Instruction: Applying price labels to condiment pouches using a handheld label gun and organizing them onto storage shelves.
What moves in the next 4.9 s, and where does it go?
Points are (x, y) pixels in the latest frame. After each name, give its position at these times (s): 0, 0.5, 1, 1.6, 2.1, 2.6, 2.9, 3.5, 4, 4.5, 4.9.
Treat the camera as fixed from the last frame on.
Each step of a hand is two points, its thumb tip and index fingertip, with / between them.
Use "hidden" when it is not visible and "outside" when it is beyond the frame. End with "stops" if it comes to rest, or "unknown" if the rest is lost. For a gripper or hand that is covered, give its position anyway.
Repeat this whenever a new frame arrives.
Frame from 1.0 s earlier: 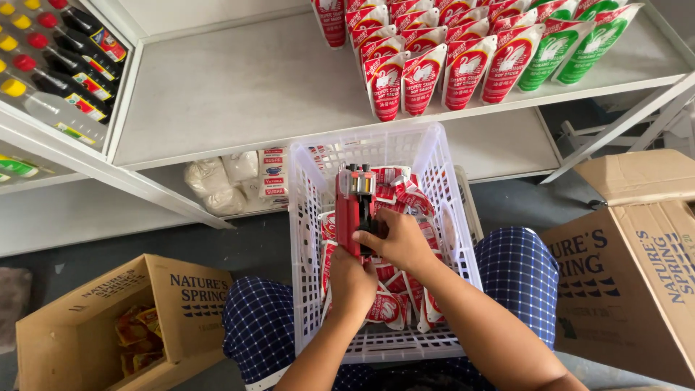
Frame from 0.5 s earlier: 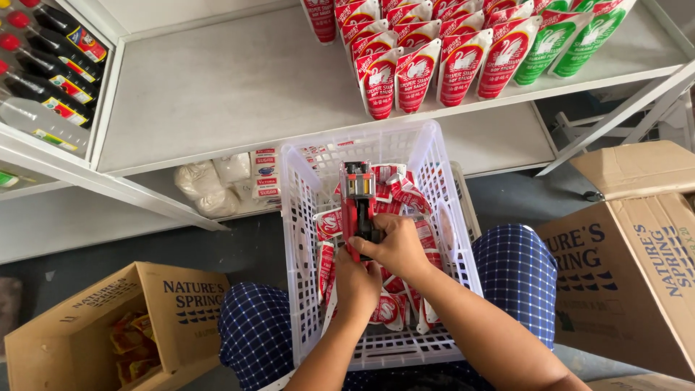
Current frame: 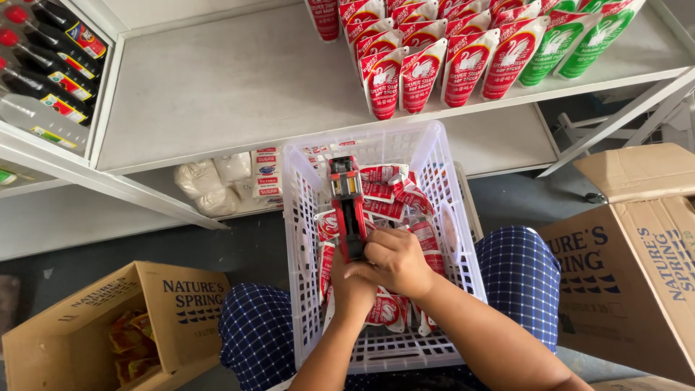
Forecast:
red handheld label gun: (349, 209) (350, 216) (344, 214) (418, 187) (407, 190) (399, 186) (394, 188) (393, 176) (397, 177) (394, 181) (386, 196)
small black plastic spool ring: hidden (328, 277) (339, 266) hidden hidden (325, 195) (369, 206) (389, 214) (382, 220) (390, 222) (401, 211)
left hand: (373, 255)/(363, 245) (374, 265)/(369, 263) (368, 260)/(363, 253) (390, 236)/(384, 229) (358, 238)/(358, 240) (343, 195)/(340, 185) (370, 217)/(364, 191) (403, 232)/(388, 203) (395, 221)/(377, 205) (412, 226)/(383, 205) (360, 214)/(360, 200)
right hand: (348, 272)/(378, 258) (361, 292)/(356, 280) (351, 292)/(361, 258) (448, 176)/(401, 176) (441, 180)/(396, 182) (434, 182)/(387, 185) (426, 184)/(389, 180) (422, 184)/(382, 179) (420, 186)/(399, 164) (419, 189)/(384, 187) (419, 190)/(371, 199)

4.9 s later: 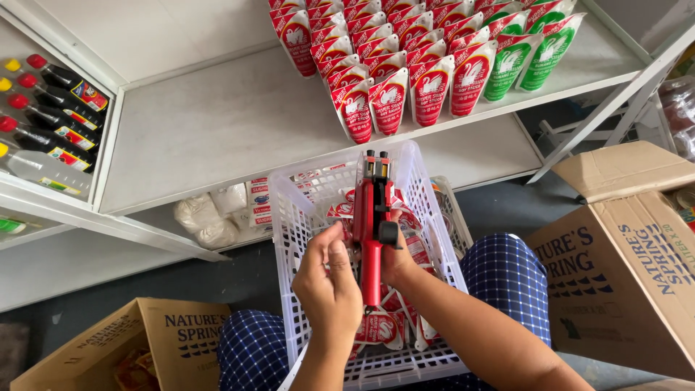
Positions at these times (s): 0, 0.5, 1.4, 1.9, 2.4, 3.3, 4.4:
red handheld label gun: (372, 219) (365, 234) (342, 248) (350, 260) (352, 246) (357, 233) (365, 230)
small black plastic spool ring: (389, 232) (394, 232) (374, 257) (378, 250) (385, 245) (398, 241) (417, 252)
left hand: (338, 241)/(338, 228) (354, 227)/(350, 209) (341, 189)/(327, 178) (348, 229)/(343, 200) (336, 254)/(330, 230) (341, 273)/(336, 267) (354, 282)/(343, 281)
right hand: (404, 211)/(359, 223) (372, 224)/(344, 237) (349, 252)/(324, 265) (369, 235)/(329, 260) (364, 235)/(335, 256) (382, 223)/(336, 250) (362, 242)/(342, 247)

